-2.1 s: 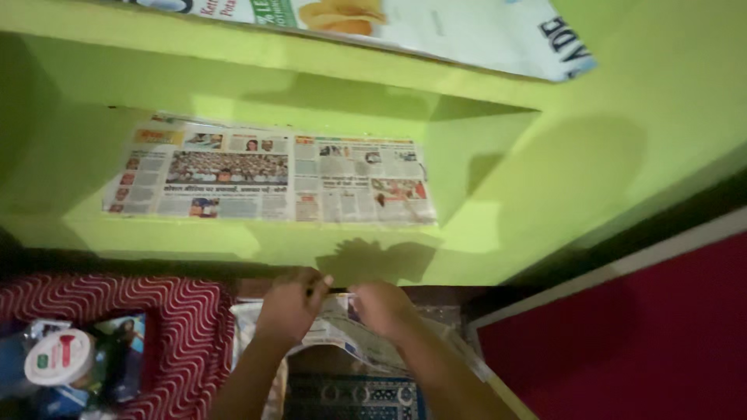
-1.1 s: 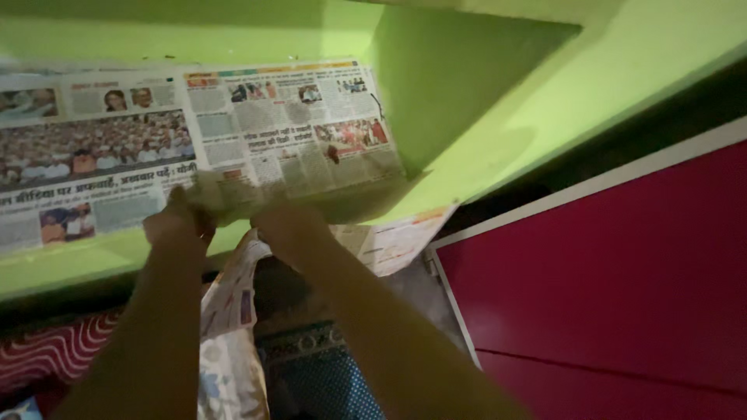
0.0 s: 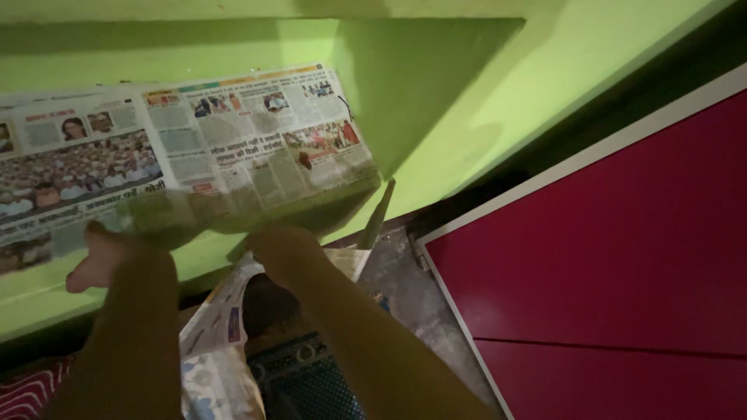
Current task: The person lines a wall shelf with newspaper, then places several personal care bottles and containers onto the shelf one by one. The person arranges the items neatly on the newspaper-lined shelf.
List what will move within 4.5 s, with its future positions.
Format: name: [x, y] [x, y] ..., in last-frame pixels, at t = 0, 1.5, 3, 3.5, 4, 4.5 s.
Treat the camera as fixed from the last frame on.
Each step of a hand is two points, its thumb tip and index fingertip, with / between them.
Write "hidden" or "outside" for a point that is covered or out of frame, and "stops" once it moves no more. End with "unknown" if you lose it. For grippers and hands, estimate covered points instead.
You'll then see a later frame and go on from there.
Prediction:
folded newspaper with crowd photo: [134, 169] outside hidden hidden hidden [280, 275]
folded newspaper with purple and yellow ads: [239, 280] outside outside outside outside outside
left hand: [102, 215]/[92, 236] [278, 320]/[224, 314] [225, 411]/[242, 378] [286, 404]/[300, 372] outside/[344, 383] [249, 395]/[265, 359]
right hand: [260, 255]/[244, 254] [334, 339]/[324, 326] [402, 371]/[388, 349] [411, 404]/[379, 354] [404, 408]/[376, 314] outside/[381, 382]

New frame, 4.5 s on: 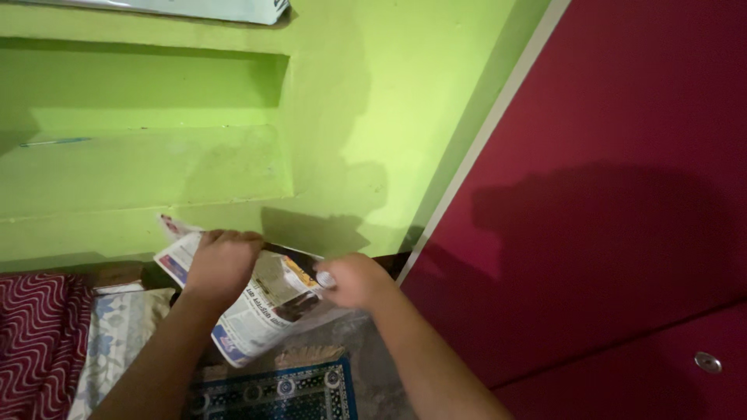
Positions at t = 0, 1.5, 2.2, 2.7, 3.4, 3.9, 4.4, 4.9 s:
folded newspaper with crowd photo: [286, 251] [291, 227] [302, 229] [247, 246] [150, 189] [89, 116] [125, 197] [153, 218]
folded newspaper with purple and yellow ads: [263, 303] [302, 304] [300, 285] [244, 279] [114, 230] [38, 143] [85, 250] [99, 282]
left hand: [249, 253]/[259, 245] [244, 228]/[245, 225] [264, 222]/[275, 225] [163, 236]/[164, 227] outside outside [6, 252]/outside [131, 280]/[155, 284]
right hand: [325, 298]/[318, 274] [315, 262]/[326, 244] [331, 267]/[338, 264] [336, 295]/[339, 294] [289, 212]/[254, 201] [206, 144]/[186, 128] [178, 222]/[157, 200] [191, 245]/[179, 230]

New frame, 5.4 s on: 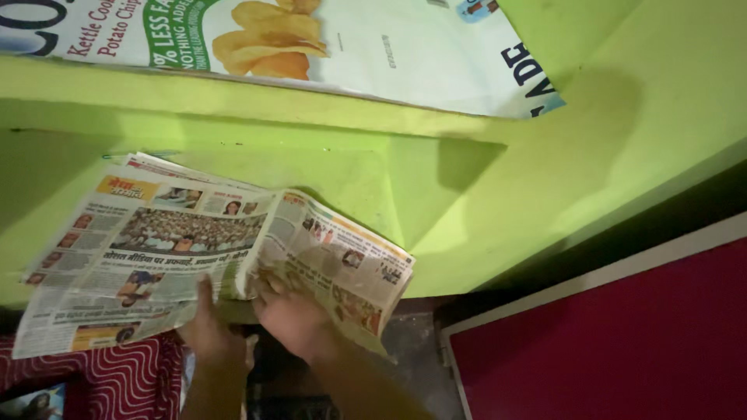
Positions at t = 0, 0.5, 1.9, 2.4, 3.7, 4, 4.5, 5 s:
folded newspaper with crowd photo: [239, 243] [195, 240] [212, 248] [216, 238] [240, 236] [265, 227] [257, 198] [263, 203]
folded newspaper with purple and yellow ads: [134, 324] [123, 315] [218, 312] [219, 303] [192, 306] [221, 283] [221, 283] [211, 270]
left hand: [198, 285]/[200, 289] [159, 272]/[154, 277] [213, 302]/[211, 308] [235, 296]/[234, 301] [221, 278]/[229, 294] [169, 256]/[160, 266] [201, 198]/[183, 187] [129, 240]/[104, 236]
right hand: [269, 316]/[260, 295] [311, 309]/[280, 295] [334, 298]/[326, 283] [337, 282]/[334, 274] [321, 280]/[323, 274] [249, 264]/[258, 235] [222, 220]/[233, 190] [211, 255]/[229, 202]

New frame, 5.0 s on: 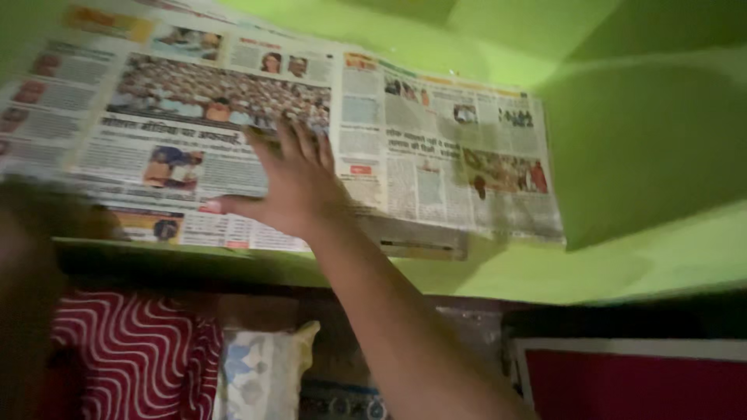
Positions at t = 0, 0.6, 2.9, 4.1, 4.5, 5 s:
folded newspaper with crowd photo: [303, 134] [315, 143] [200, 172] [223, 168] [247, 169] [260, 156]
folded newspaper with purple and yellow ads: [216, 230] [183, 212] [79, 308] [111, 313] [105, 303] [81, 262]
left hand: [102, 172]/[68, 162] [51, 164]/[23, 157] [144, 314]/[167, 251] [217, 245]/[209, 237] [212, 248]/[201, 243] [116, 270]/[104, 277]
right hand: [219, 207]/[251, 129] [242, 200]/[263, 146] [410, 237]/[416, 236] [441, 232]/[443, 231] [383, 245]/[387, 236] [283, 249]/[282, 268]

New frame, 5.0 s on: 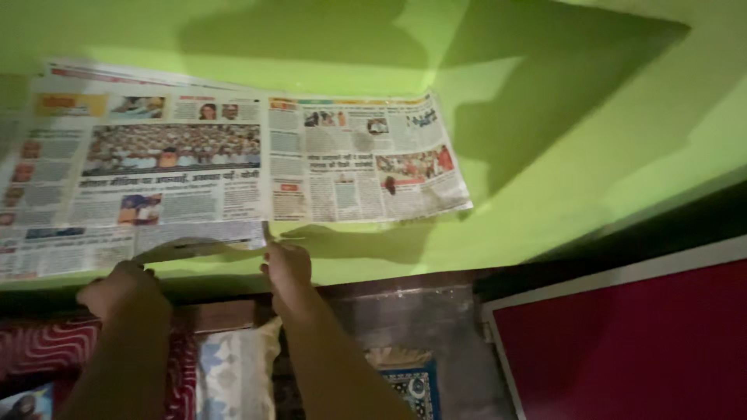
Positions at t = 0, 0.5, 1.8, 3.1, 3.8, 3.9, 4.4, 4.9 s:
folded newspaper with crowd photo: [245, 160] [248, 163] [282, 165] [295, 167] [281, 183] [273, 180] [276, 182] [264, 192]
folded newspaper with purple and yellow ads: [105, 245] outside [8, 137] [23, 127] stops
left hand: [130, 258]/[120, 266] [76, 247]/[63, 252] [38, 211]/[40, 217] [39, 171]/outside [301, 234]/[288, 193] [311, 242]/[301, 202] [362, 266]/[344, 216] [376, 270]/[354, 215]
right hand: [268, 236]/[268, 253] [251, 228]/[260, 228] [197, 221]/[195, 228] [250, 207]/[233, 226] [347, 240]/[334, 247] [341, 238]/[340, 245] [406, 239]/[401, 244] [431, 230]/[431, 228]

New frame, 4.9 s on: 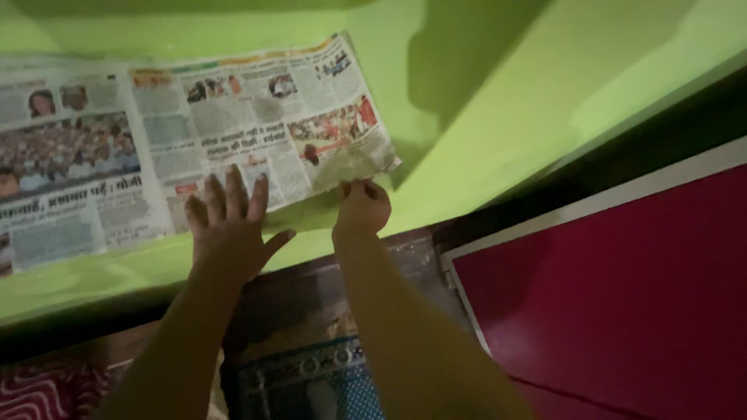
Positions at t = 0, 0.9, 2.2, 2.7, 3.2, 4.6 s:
folded newspaper with crowd photo: [123, 157] [111, 123] stops
left hand: [295, 233]/[261, 173] [246, 219]/[207, 171] [74, 248]/[31, 187] outside outside outside
right hand: [357, 180]/[358, 177] [248, 215]/[251, 178] [71, 243]/[64, 195] [27, 242]/[9, 216] [66, 221]/outside [97, 224]/[142, 169]

